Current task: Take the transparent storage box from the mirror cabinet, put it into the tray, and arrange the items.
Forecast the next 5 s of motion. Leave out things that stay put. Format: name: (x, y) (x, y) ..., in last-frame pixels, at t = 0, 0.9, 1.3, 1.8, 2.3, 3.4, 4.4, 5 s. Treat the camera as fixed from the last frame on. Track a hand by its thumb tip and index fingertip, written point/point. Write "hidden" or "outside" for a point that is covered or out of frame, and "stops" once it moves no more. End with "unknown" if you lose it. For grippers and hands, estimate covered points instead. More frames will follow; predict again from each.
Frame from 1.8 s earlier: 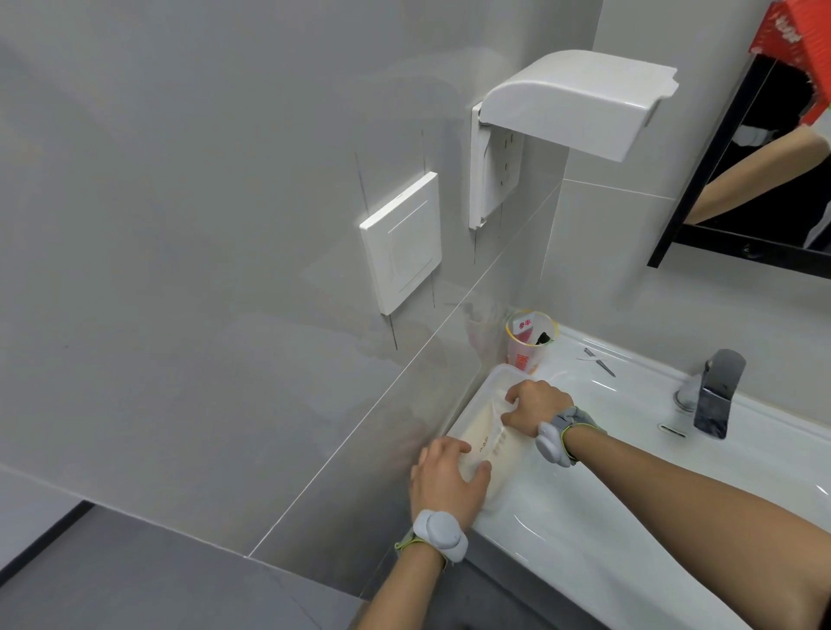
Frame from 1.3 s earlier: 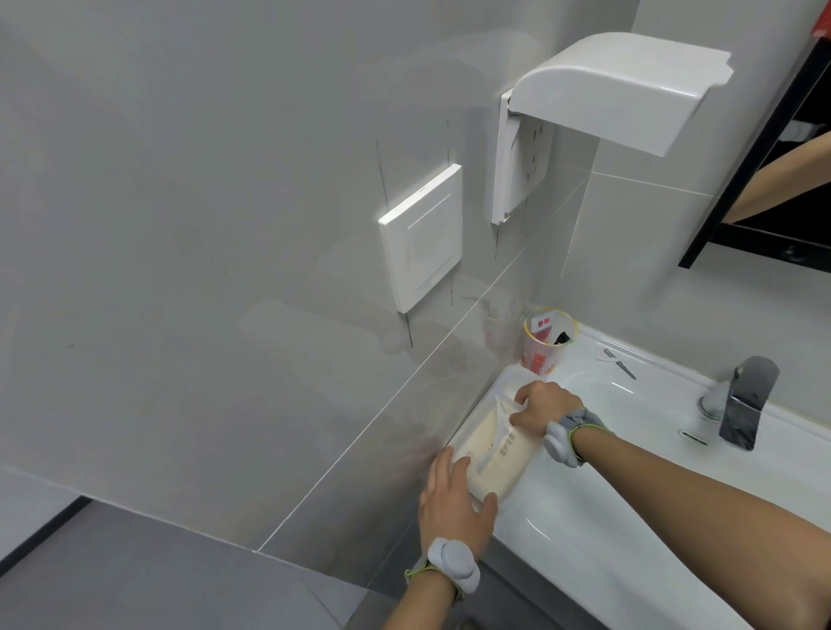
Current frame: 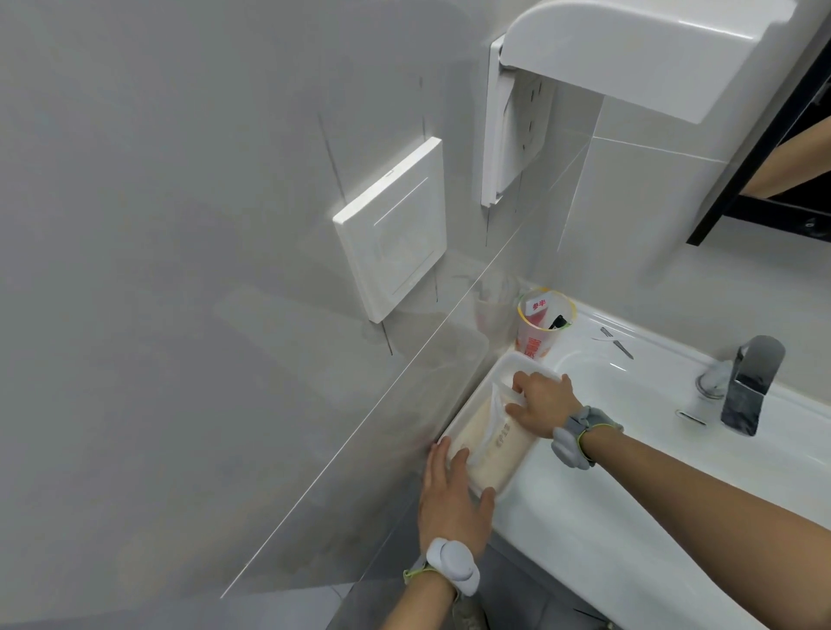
cream tissue pack: (492, 438) (496, 434) (503, 425) (504, 421) (506, 419) (494, 439) stops
left hand: (490, 485)/(466, 444) (495, 482)/(467, 441) (526, 446)/(480, 403) (535, 437)/(477, 387) (538, 438)/(478, 389) (504, 485)/(444, 439) (491, 525)/(451, 470) (532, 546)/(513, 480)
right hand: (509, 401)/(520, 393) (512, 407)/(512, 373) (531, 441)/(486, 383) (530, 441)/(477, 396) (529, 441)/(475, 390) (533, 437)/(495, 360) (539, 431)/(531, 379) (516, 458)/(534, 378)

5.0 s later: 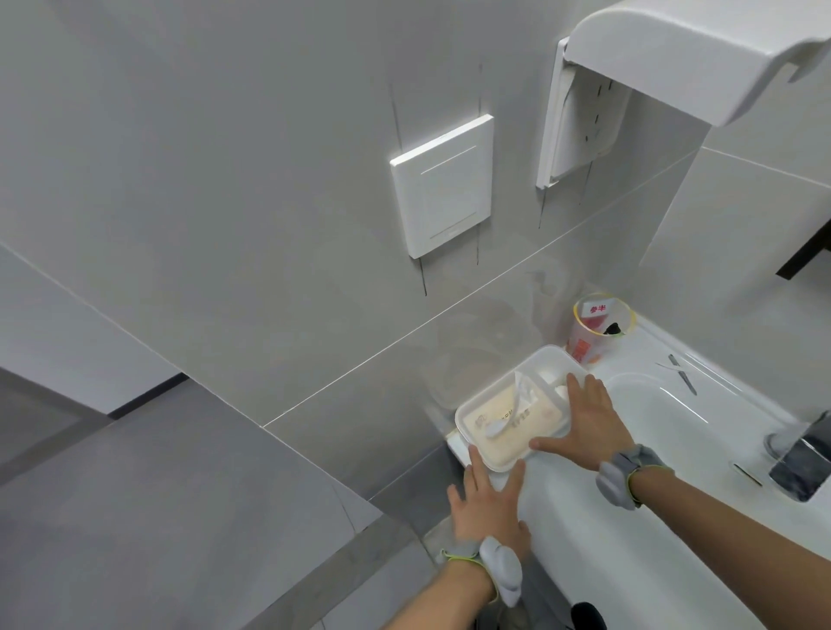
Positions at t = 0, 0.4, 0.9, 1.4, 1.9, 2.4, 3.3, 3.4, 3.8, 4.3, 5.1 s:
cream tissue pack: (510, 420) (510, 420) (510, 420) (531, 403) (533, 403) (515, 416) stops
left hand: (519, 519)/(519, 458) (531, 514)/(524, 455) (518, 444)/(492, 405) (544, 422)/(513, 368) (545, 422)/(513, 371) (510, 451)/(474, 397) (506, 494)/(482, 436) (504, 475)/(485, 436) (490, 433)/(487, 423) (484, 426)/(475, 434) (475, 439)/(455, 458)
right hand: (528, 440)/(571, 377) (529, 438)/(572, 373) (544, 428)/(530, 358) (550, 431)/(514, 367) (551, 432)/(516, 362) (547, 432)/(540, 350) (547, 433)/(576, 387) (551, 426)/(571, 387) (535, 390)/(520, 361) (551, 399)/(558, 377) (543, 412)/(539, 431)

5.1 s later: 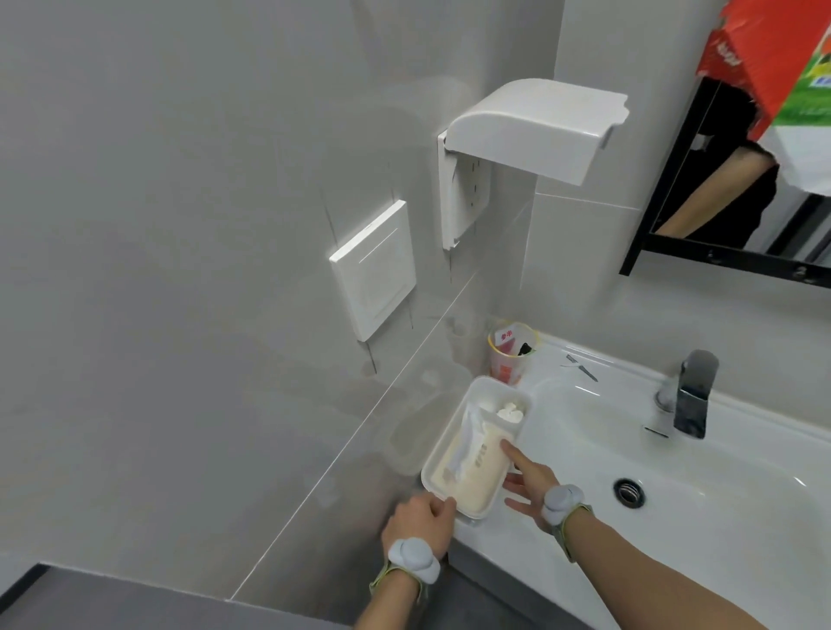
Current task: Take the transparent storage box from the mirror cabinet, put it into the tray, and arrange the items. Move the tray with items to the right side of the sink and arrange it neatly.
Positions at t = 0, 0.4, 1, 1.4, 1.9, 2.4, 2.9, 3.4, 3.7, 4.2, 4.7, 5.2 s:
white plastic tray: (476, 447) (476, 447) (478, 462) (574, 501) (721, 535) outside outside outside outside stops
cream tissue pack: (470, 460) (470, 459) (471, 472) (555, 499) (700, 525) (817, 458) (812, 430) outside outside outside outside outside
left hand: (451, 498)/(439, 528) (453, 502)/(445, 526) (462, 497)/(463, 536) (518, 500)/(517, 531) (657, 518)/(649, 542) (716, 557)/(729, 568) (708, 548)/(712, 557) outside/(798, 434) outside/(826, 399) outside outside outside/(804, 406)
right hand: (499, 444)/(500, 463) (503, 438)/(503, 465) (508, 459)/(509, 489) (591, 525)/(581, 552) (736, 563)/(711, 584) outside/(818, 522) outside/(814, 486) outside outside outside outside outside

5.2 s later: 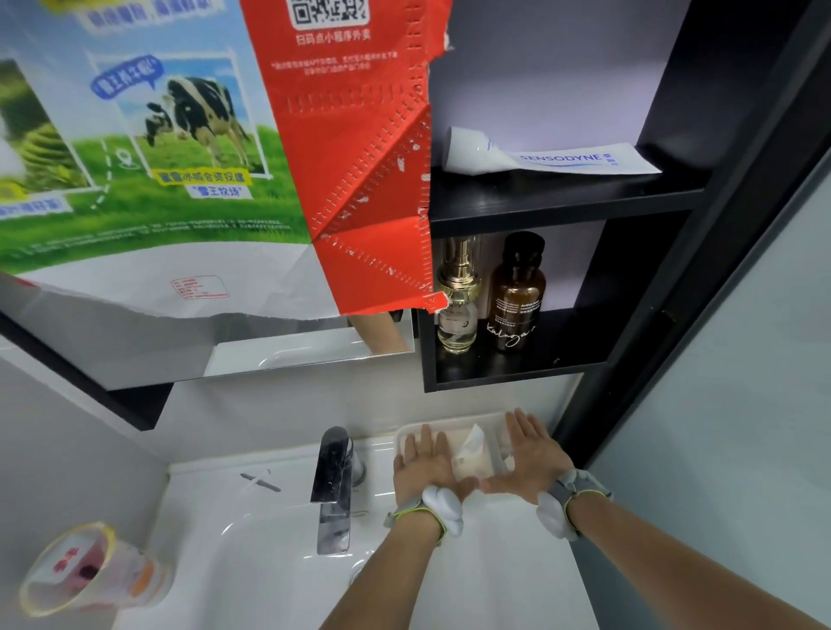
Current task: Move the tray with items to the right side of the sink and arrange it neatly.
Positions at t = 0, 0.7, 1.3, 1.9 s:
left hand: (475, 475)/(438, 428) (450, 493)/(409, 460) (469, 484)/(415, 456) (452, 491)/(399, 453)
right hand: (476, 482)/(512, 405) (484, 481)/(536, 441) (479, 481)/(532, 438) (495, 480)/(531, 436)

